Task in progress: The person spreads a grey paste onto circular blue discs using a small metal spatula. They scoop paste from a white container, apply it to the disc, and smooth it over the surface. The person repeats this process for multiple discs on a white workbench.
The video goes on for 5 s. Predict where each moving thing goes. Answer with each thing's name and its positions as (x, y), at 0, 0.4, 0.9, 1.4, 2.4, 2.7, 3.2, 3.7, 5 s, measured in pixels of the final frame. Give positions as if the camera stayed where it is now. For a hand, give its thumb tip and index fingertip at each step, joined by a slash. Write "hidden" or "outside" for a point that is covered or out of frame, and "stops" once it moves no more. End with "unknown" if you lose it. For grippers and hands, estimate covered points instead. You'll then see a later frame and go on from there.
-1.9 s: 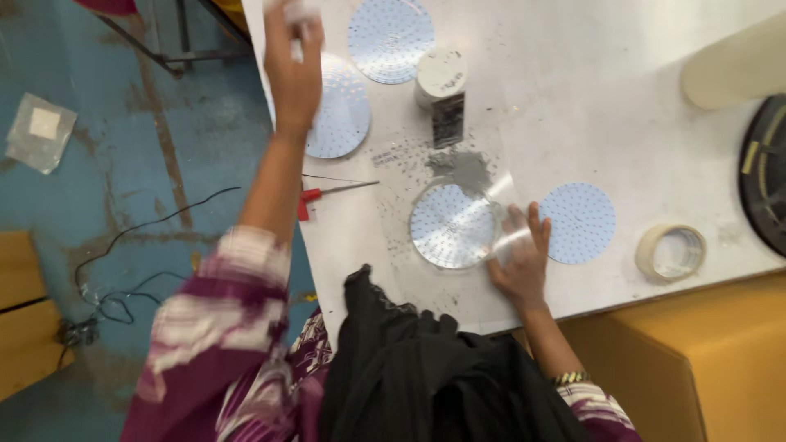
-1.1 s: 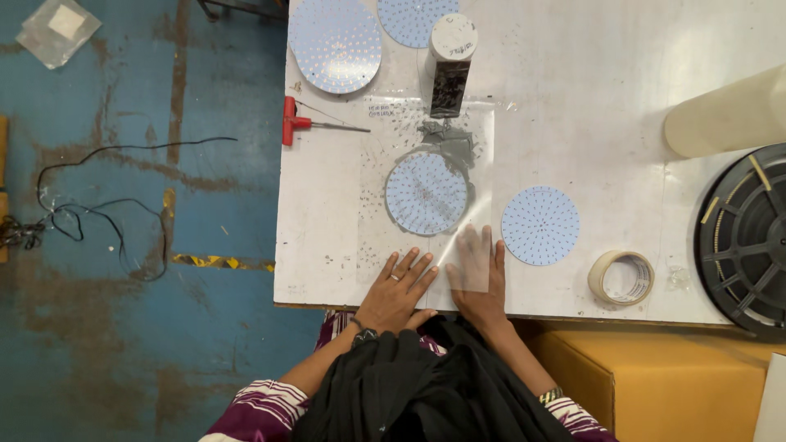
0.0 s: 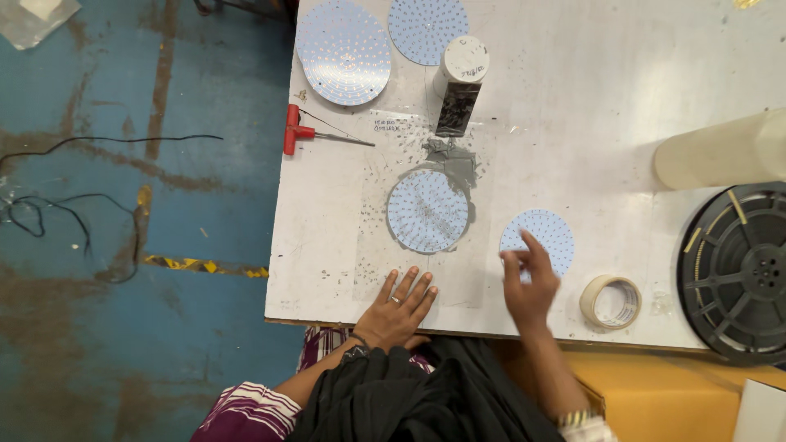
small metal spatula blade: (457, 109) (457, 109) (435, 130) (457, 162) (379, 250) (393, 278) (375, 261) (373, 251) (440, 255)
clear plastic stencil sheet: (425, 209) (432, 202) stops
left hand: (427, 333)/(432, 288) (424, 309)/(441, 281) (428, 309)/(443, 281) (439, 312)/(451, 283) (438, 313)/(449, 285) (437, 310)/(449, 284) (438, 310)/(448, 284) (435, 310)/(447, 285) (432, 313)/(447, 286)
right hand: (510, 254)/(520, 234) (477, 106)/(534, 67) (463, 121)/(451, 119) (494, 151)/(487, 144) (437, 230)/(414, 225) (455, 266)/(433, 254) (435, 239)/(414, 229) (424, 229)/(407, 229) (482, 247)/(465, 232)

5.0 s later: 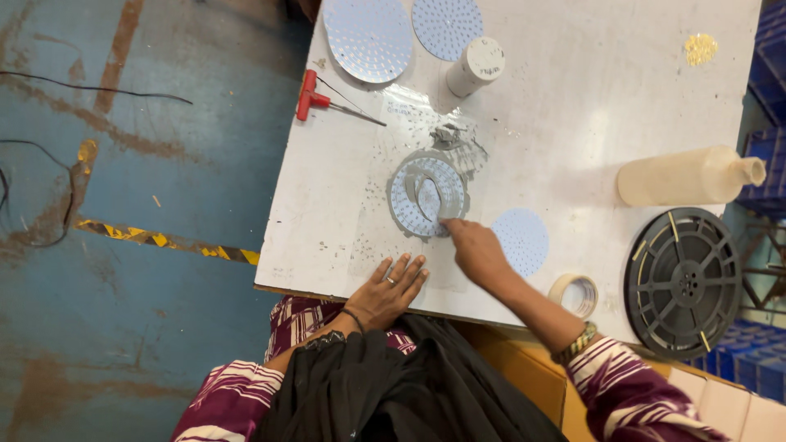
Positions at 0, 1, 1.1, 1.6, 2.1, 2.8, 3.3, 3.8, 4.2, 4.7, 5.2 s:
small metal spatula blade: (445, 227) (432, 238) (442, 207) (439, 232) (453, 177) (418, 231) (459, 180) (442, 168) (448, 227) (424, 194) (443, 166)
right hand: (460, 236)/(445, 221) (456, 242)/(430, 234) (463, 216)/(433, 205) (462, 238)/(437, 228) (474, 186)/(448, 176) (432, 238)/(415, 230) (476, 190)/(456, 182) (461, 169)/(434, 175) (479, 227)/(455, 219) (449, 191)/(423, 196) (464, 169)/(438, 166)

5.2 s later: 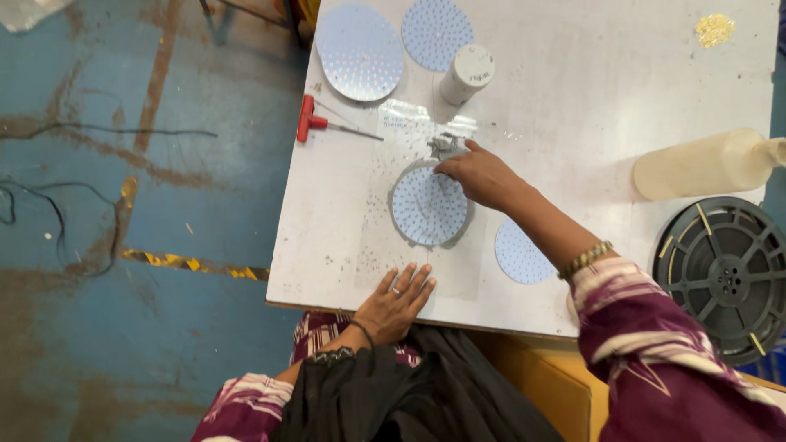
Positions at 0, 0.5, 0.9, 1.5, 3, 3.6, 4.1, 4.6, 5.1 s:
small metal spatula blade: (443, 176) (467, 226) (476, 118) (452, 104) stops
clear plastic stencil sheet: (425, 203) (431, 201) (436, 210) (436, 209) (441, 138) (421, 140) (426, 145) (442, 153) (457, 165)
round blue dotted disc: (527, 250) (527, 250) (527, 250) (527, 250) (527, 250) (527, 250) (527, 250) (512, 240) (486, 243)
left hand: (409, 309)/(430, 279) (418, 321)/(435, 280) (428, 313)/(438, 294) (429, 297)/(438, 284) (500, 206)/(492, 208) (491, 219)/(483, 223) (485, 232)/(480, 237) (468, 204)/(470, 208) (466, 208)/(472, 211)
right hand: (463, 176)/(437, 176) (494, 221)/(467, 218) (483, 117)/(513, 46) (514, 286)/(528, 267) (428, 209)/(439, 188) (391, 185)/(409, 154) (384, 218)/(381, 188) (475, 267)/(511, 247) (450, 280)/(472, 249)

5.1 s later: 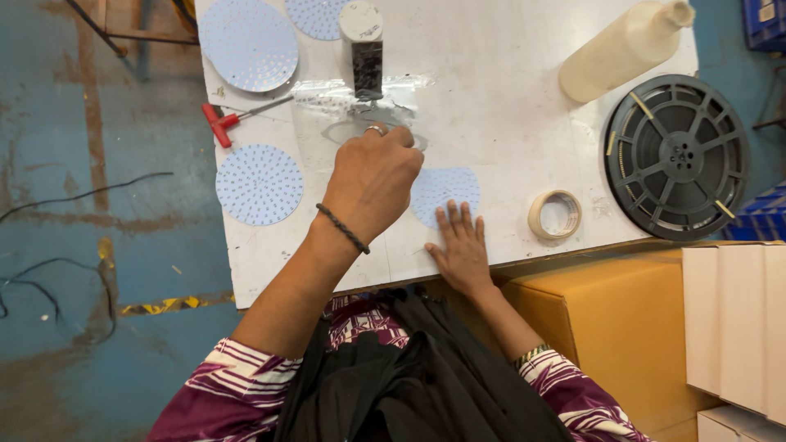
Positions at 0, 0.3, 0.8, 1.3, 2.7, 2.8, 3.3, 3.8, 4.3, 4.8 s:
clear plastic stencil sheet: (371, 129) (372, 141) (372, 157) (370, 164) (366, 169) (367, 168) (367, 174) (362, 171) (363, 170) (368, 175)
round blue dotted disc: (445, 198) (424, 195) (422, 200) (413, 195) (389, 191) stops
left hand: (395, 170)/(402, 171) (397, 192)/(400, 193) (389, 208)/(397, 209) (383, 250)/(388, 243) (377, 260)/(382, 249) stops
right hand: (427, 244)/(441, 208) (409, 242)/(418, 207) (445, 209)/(463, 191) (424, 215)/(446, 185) (411, 220)/(424, 191) (407, 219)/(422, 193) (447, 210)/(462, 181) (306, 167)/(295, 133) (285, 154)/(279, 121) (504, 212)/(512, 196)

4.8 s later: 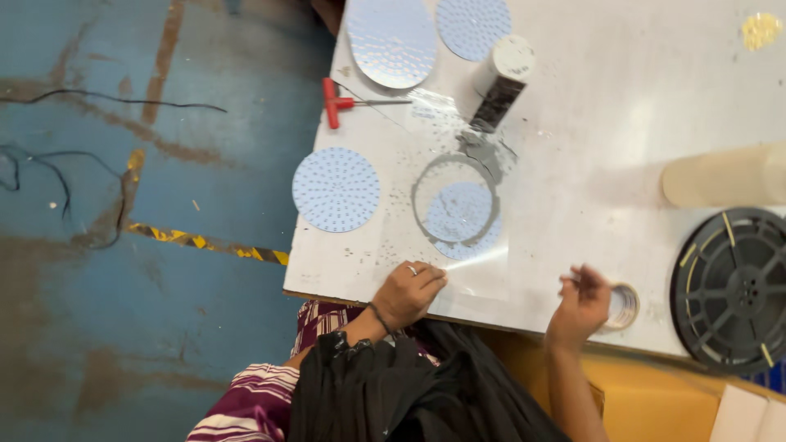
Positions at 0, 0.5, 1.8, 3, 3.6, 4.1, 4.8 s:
round blue dotted disc: (463, 221) (463, 221) (459, 207) (454, 204) stops
right hand: (569, 280)/(584, 268) (482, 296)/(497, 274) (462, 248)/(485, 218) (465, 240)/(492, 214) stops

